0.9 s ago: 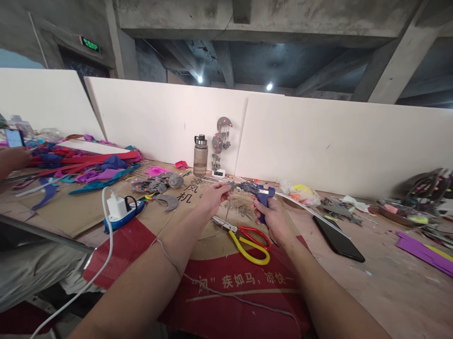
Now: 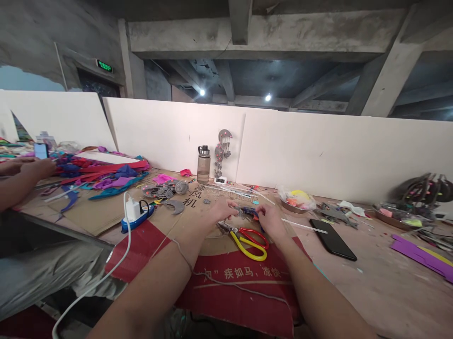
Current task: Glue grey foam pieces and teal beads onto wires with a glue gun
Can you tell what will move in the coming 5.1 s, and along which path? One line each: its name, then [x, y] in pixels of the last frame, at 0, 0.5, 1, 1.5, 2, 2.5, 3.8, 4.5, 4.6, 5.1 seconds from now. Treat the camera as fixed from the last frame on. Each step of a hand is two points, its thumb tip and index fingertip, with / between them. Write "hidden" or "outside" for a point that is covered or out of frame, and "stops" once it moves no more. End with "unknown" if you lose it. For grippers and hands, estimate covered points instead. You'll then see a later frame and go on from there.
small grey foam piece: [234, 205] [234, 203] [238, 194] [242, 198] [240, 198] [241, 199] [241, 200] [239, 194] stops
left hand: [239, 214]/[239, 210] [238, 210]/[236, 206] [239, 194]/[238, 197] [243, 199]/[238, 203] [242, 200]/[237, 203] [242, 201]/[238, 204] [243, 200]/[238, 205] [242, 191]/[238, 199] [242, 193]/[239, 199] [243, 194]/[243, 196]
right hand: [261, 213]/[258, 214] [251, 207]/[250, 208] [237, 195]/[238, 196] [239, 199]/[243, 197] stops

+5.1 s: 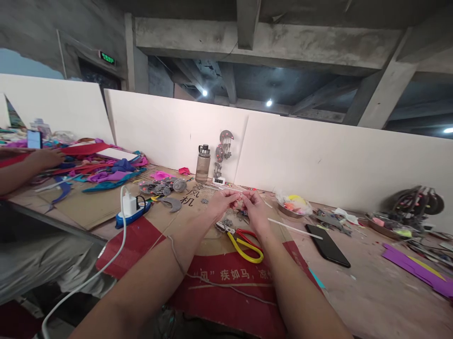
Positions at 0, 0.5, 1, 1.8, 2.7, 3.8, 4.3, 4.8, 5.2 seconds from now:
small grey foam piece: [240, 194] [241, 196] [241, 196] [236, 200] [237, 194] [241, 196] [230, 195] [235, 199] [233, 203]
left hand: [243, 196]/[243, 197] [243, 200]/[241, 201] [241, 201]/[238, 199] [238, 207]/[236, 202] [239, 194]/[237, 198] [240, 199]/[238, 204] [232, 191]/[232, 196] unknown
right hand: [243, 195]/[244, 195] [242, 198]/[240, 201] [243, 198]/[241, 200] [236, 208]/[239, 210] [238, 196]/[241, 199] [242, 195]/[241, 199] [236, 204]/[232, 199] [236, 199]/[236, 200] [234, 203]/[233, 203]

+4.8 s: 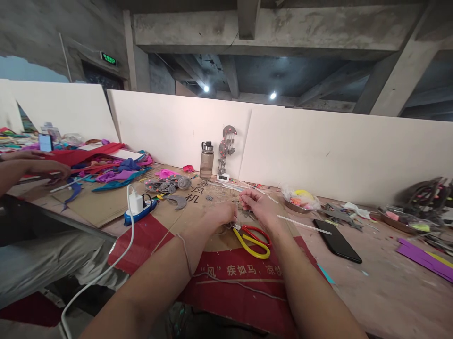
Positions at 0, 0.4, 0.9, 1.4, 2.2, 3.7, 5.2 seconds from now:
long grey string: [192, 276] [192, 276] [190, 274] [191, 273] stops
right hand: [241, 196]/[241, 197] [238, 199]/[238, 200] [245, 200]/[245, 196] [246, 200]/[243, 202] [246, 193]/[245, 198] [251, 192]/[251, 197] [248, 192]/[248, 195]

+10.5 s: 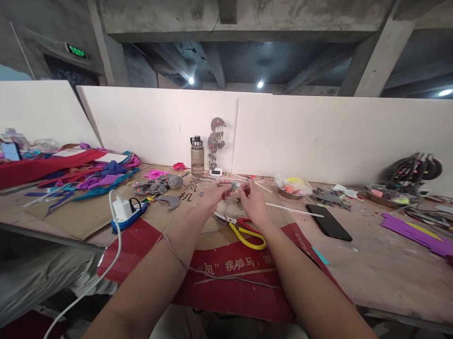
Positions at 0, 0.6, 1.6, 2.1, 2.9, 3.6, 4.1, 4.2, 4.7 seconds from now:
scissors with yellow and red handles: [241, 229] [241, 229] [241, 229] [241, 229] [241, 230] [248, 221] [276, 226] [281, 228] [250, 195]
small grey foam piece: [235, 186] [233, 183] [231, 191] [231, 192] [217, 184] [206, 178] [209, 180] [210, 181] [213, 183]
long grey string: [188, 268] [181, 248] [183, 247] [183, 244] [180, 236] [179, 232] [181, 234] stops
left hand: [234, 186]/[230, 183] [235, 184]/[230, 181] [233, 195]/[229, 193] [231, 190]/[228, 193] [219, 181]/[216, 185] [210, 175]/[206, 181] [212, 178]/[208, 183] [212, 179]/[208, 184] [214, 181]/[211, 184]
right hand: [241, 190]/[241, 188] [243, 194]/[239, 195] [236, 194]/[236, 194] [239, 193]/[236, 193] [254, 238]/[240, 222] [257, 226]/[243, 213] [284, 234]/[268, 222] [289, 232]/[278, 221] [258, 207]/[245, 190]

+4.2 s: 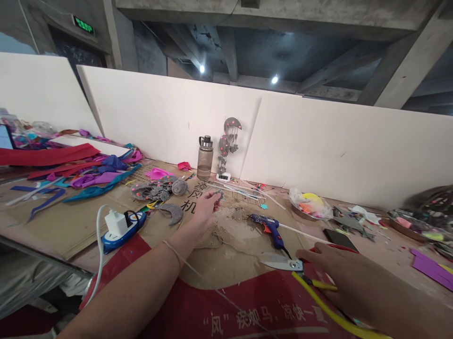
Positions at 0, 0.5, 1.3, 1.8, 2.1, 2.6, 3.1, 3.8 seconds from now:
scissors with yellow and red handles: [309, 276] [279, 237] [247, 226] stops
small grey foam piece: [220, 195] [223, 198] [230, 200] [230, 201] stops
long grey string: [183, 261] [183, 263] [183, 276] [183, 278] [183, 277] [182, 276] stops
left hand: [223, 194]/[217, 198] [225, 197]/[221, 199] [236, 202]/[232, 204] stops
right hand: [317, 278]/[302, 260] [285, 250]/[268, 223] [247, 230]/[247, 218] [248, 229]/[248, 220] [248, 231]/[248, 219] [250, 232]/[248, 221] [250, 232]/[248, 224] [250, 232]/[248, 225]

